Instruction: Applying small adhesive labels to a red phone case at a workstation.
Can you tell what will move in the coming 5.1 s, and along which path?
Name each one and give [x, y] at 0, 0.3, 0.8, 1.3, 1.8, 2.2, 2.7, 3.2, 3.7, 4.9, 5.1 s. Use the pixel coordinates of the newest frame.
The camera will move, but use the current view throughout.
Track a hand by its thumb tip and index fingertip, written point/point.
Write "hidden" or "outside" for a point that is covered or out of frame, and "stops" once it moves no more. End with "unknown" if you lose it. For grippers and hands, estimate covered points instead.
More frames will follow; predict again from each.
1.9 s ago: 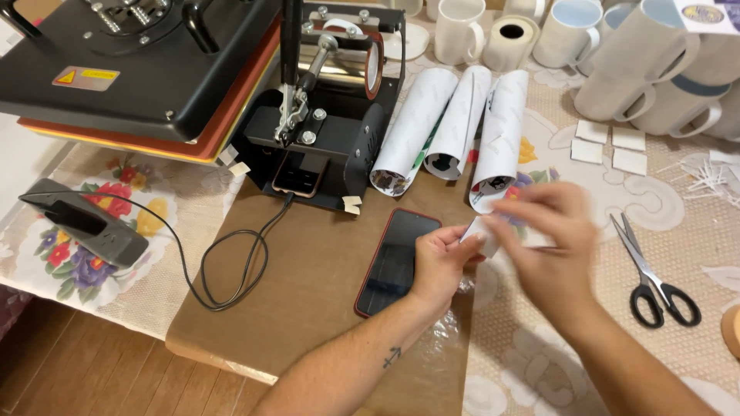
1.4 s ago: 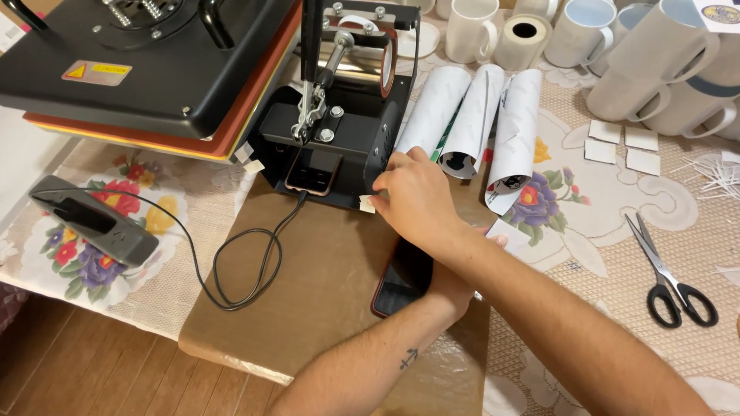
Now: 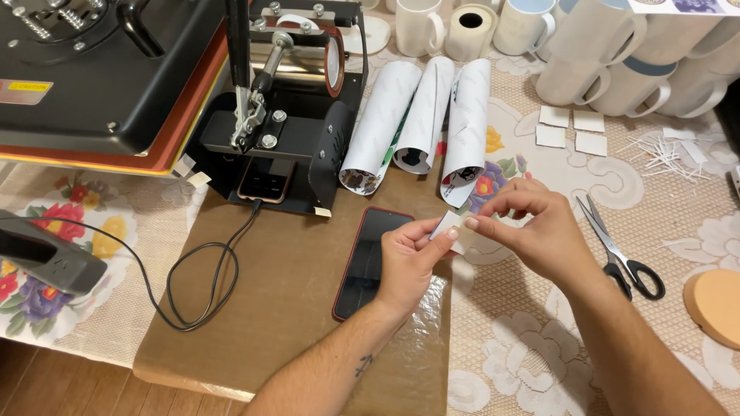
small white square blank with paper: [451, 230] [450, 229] [447, 227] [446, 226] [446, 227] [450, 228] [446, 221] [447, 217] [462, 231] [444, 217] [438, 215]
small beige tape piece: [323, 213] [323, 213] [323, 213] [323, 213] [323, 213] [323, 213] [323, 213] [323, 213] [323, 213] [312, 221] [413, 194]
left hand: [458, 231]/[453, 216] [455, 231]/[452, 217] [455, 229]/[451, 216] [453, 230]/[450, 215] [455, 233]/[445, 213] [456, 240]/[443, 217] [445, 221]/[437, 206] [444, 220]/[438, 207] [466, 245]/[464, 231] [450, 216]/[447, 209] [442, 222]/[440, 215]
right hand: [471, 226]/[479, 219] [468, 224]/[478, 217] [460, 221]/[467, 217] [467, 214]/[472, 211] [464, 223]/[466, 219] [461, 229]/[459, 225] [464, 232]/[468, 215] [449, 226]/[452, 224] [464, 235]/[468, 229] [320, 223]/[325, 219] [419, 201]/[425, 193]

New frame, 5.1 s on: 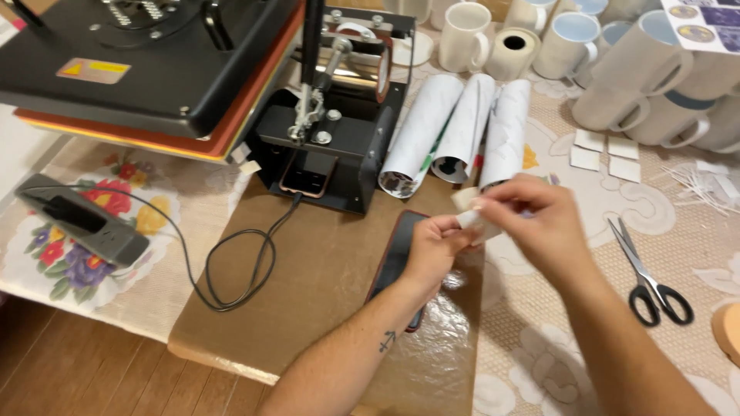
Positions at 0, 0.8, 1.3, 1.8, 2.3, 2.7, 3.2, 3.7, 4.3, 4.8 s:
small beige tape piece: [465, 199] [494, 230] [499, 230] [497, 226] [495, 224] hidden hidden hidden hidden hidden
left hand: [481, 230]/[478, 224] [488, 232]/[483, 225] [487, 232]/[480, 226] [489, 234]/[482, 226] [491, 236]/[485, 228] [494, 239]/[488, 229] [494, 237]/[488, 228] [492, 236]/[486, 227] [497, 236]/[490, 226] [500, 240]/[495, 225]
right hand: [472, 206]/[477, 198] [496, 226]/[507, 229] [500, 223]/[511, 229] [497, 224]/[508, 229] [491, 222]/[505, 208] [493, 225]/[491, 227] [495, 227]/[496, 224] [498, 235]/[501, 234] [506, 231]/[515, 226] [504, 230]/[509, 225]

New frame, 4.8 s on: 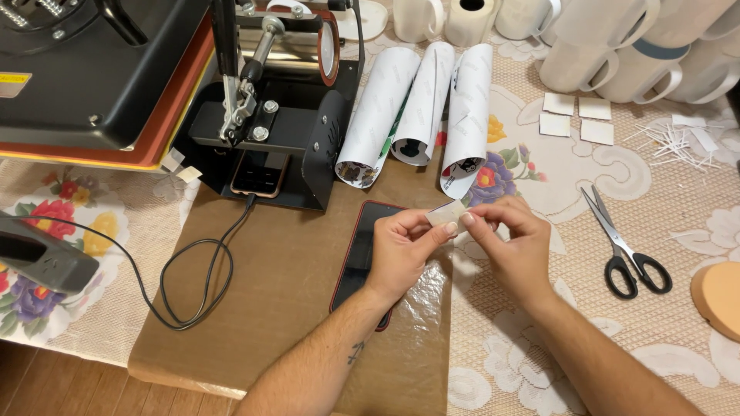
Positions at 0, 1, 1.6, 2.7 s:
left hand: [460, 226]/[455, 209] [452, 229]/[434, 184] [451, 227]/[434, 188] [452, 217]/[436, 190]
right hand: [462, 215]/[467, 208] [460, 227]/[458, 219] [460, 228]/[460, 221] [451, 218]/[449, 214]

